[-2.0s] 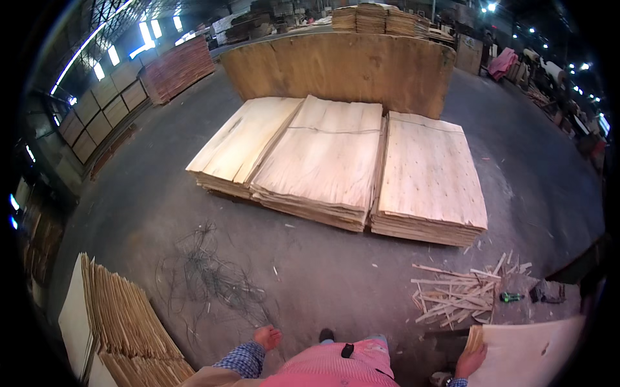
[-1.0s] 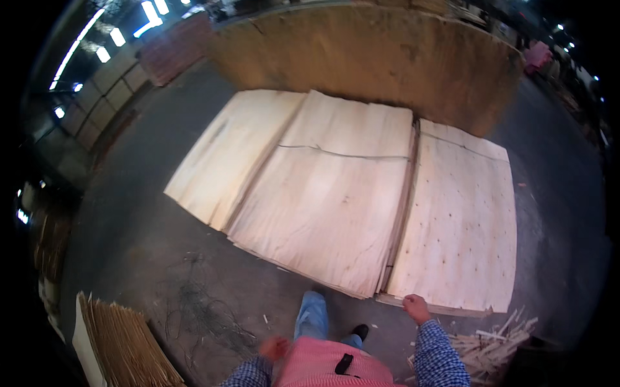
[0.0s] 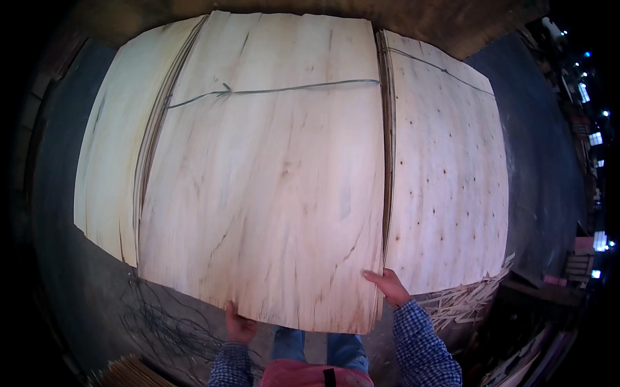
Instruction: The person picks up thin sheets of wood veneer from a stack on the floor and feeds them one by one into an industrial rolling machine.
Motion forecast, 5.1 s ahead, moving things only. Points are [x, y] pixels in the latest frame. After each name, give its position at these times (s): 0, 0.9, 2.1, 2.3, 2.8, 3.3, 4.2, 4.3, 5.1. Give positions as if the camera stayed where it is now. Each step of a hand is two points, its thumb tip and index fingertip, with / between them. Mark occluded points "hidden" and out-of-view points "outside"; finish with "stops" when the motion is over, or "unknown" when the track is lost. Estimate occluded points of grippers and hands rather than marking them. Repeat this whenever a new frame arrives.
bundle of veneer sheets: [271, 166] [273, 257] [258, 299] [262, 286] [258, 300] [276, 302] [293, 293] [305, 294] outside
left hand: [229, 301]/[244, 296] [267, 380]/[273, 368] [198, 373]/[191, 368] [189, 336]/[181, 330] [202, 332]/[203, 328] [198, 337]/[196, 334] [187, 299]/[188, 290] [184, 292]/[188, 284] [290, 359]/[299, 350]
right hand: [364, 274]/[362, 271] [368, 345]/[364, 338] [358, 370]/[358, 363] [374, 346]/[370, 339] [378, 343]/[377, 336] [349, 349]/[351, 341] [311, 374]/[315, 369] [305, 384]/[311, 377] outside

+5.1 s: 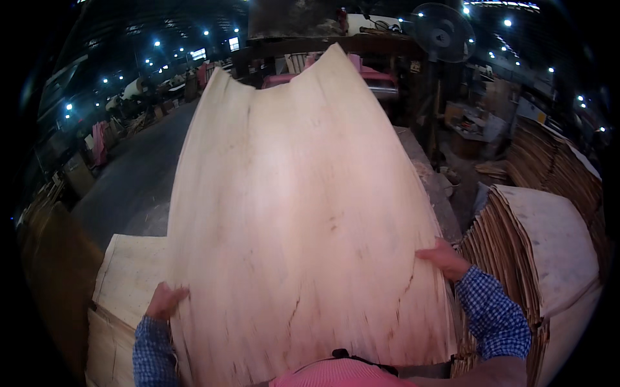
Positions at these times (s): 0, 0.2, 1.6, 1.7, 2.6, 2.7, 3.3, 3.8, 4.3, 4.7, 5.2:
bundle of veneer sheets: [298, 208] [315, 193] [307, 225] [310, 223] [313, 225] [318, 224] [315, 209] [310, 222] [308, 219] [313, 216] [317, 216]
left hand: [185, 293]/[187, 288] [197, 247]/[200, 245] [243, 309]/[255, 310] [244, 308]/[257, 311] [242, 310]/[253, 315] [241, 319]/[254, 318] [232, 321]/[245, 317] [227, 310]/[233, 308] [198, 311]/[209, 313] [202, 300]/[214, 299] [233, 329]/[242, 331]
right hand: [418, 253]/[412, 245] [431, 237]/[427, 230] [425, 243]/[432, 236] [434, 255]/[436, 245] [444, 269]/[451, 263] [452, 276]/[458, 268] [437, 282]/[444, 284] [439, 281]/[443, 289] [413, 307]/[417, 315] [404, 309]/[409, 317] [442, 285]/[447, 291]

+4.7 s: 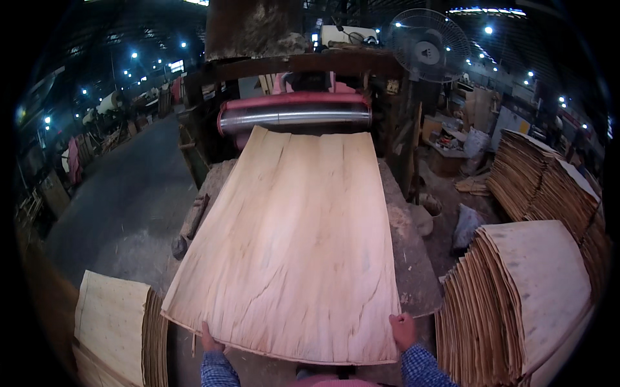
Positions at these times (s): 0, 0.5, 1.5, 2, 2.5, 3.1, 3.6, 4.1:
bundle of veneer sheets: [300, 237] [304, 237] [300, 234] [304, 237] [308, 239] [312, 246] stops
left hand: [202, 324]/[213, 321] [237, 349]/[245, 349] [233, 348]/[253, 354] [258, 350]/[267, 352] [266, 351]/[274, 356] [244, 328]/[264, 322] [267, 331]/[271, 327] [254, 326]/[245, 309]
right hand: [392, 317]/[397, 323] [425, 293]/[430, 297] [420, 296]/[416, 292] [420, 309]/[423, 301] [424, 304]/[426, 303] [425, 290]/[416, 285] [399, 308]/[394, 304] [446, 281]/[434, 268]

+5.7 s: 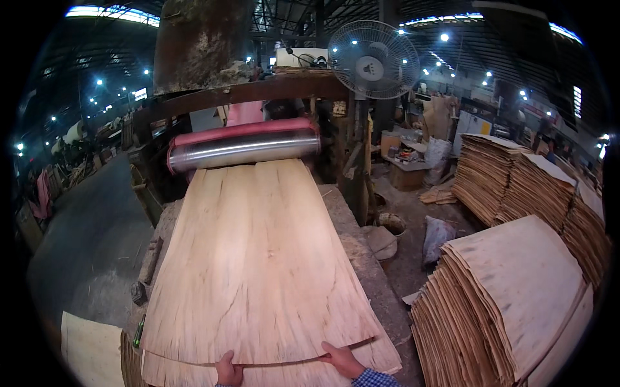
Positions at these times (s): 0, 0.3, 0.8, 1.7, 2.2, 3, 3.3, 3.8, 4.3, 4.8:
thin veneer sheet: [254, 256] [255, 256] [253, 257] [251, 257] [239, 259] [247, 261] stops

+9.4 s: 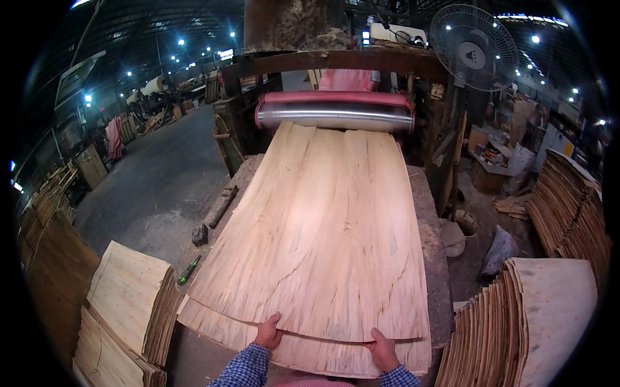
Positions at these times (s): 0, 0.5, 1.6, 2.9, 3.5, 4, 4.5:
thin veneer sheet: [325, 223] [326, 224] [327, 224] [325, 221] [327, 180] [339, 146] [339, 146]
thin veneer sheet: hidden hidden hidden hidden [316, 275] [326, 258] [329, 252]
left hand: [278, 313]/[285, 311] [279, 314]/[286, 312] [279, 315]/[285, 313] [266, 318]/[269, 305] [297, 229]/[301, 227] [296, 284]/[304, 287] [240, 331]/[266, 323]
right hand: [373, 332]/[370, 327] [373, 332]/[372, 326] [372, 333]/[370, 327] [408, 331]/[401, 317] [407, 338]/[419, 322] [433, 328]/[435, 323] [436, 314]/[428, 306]

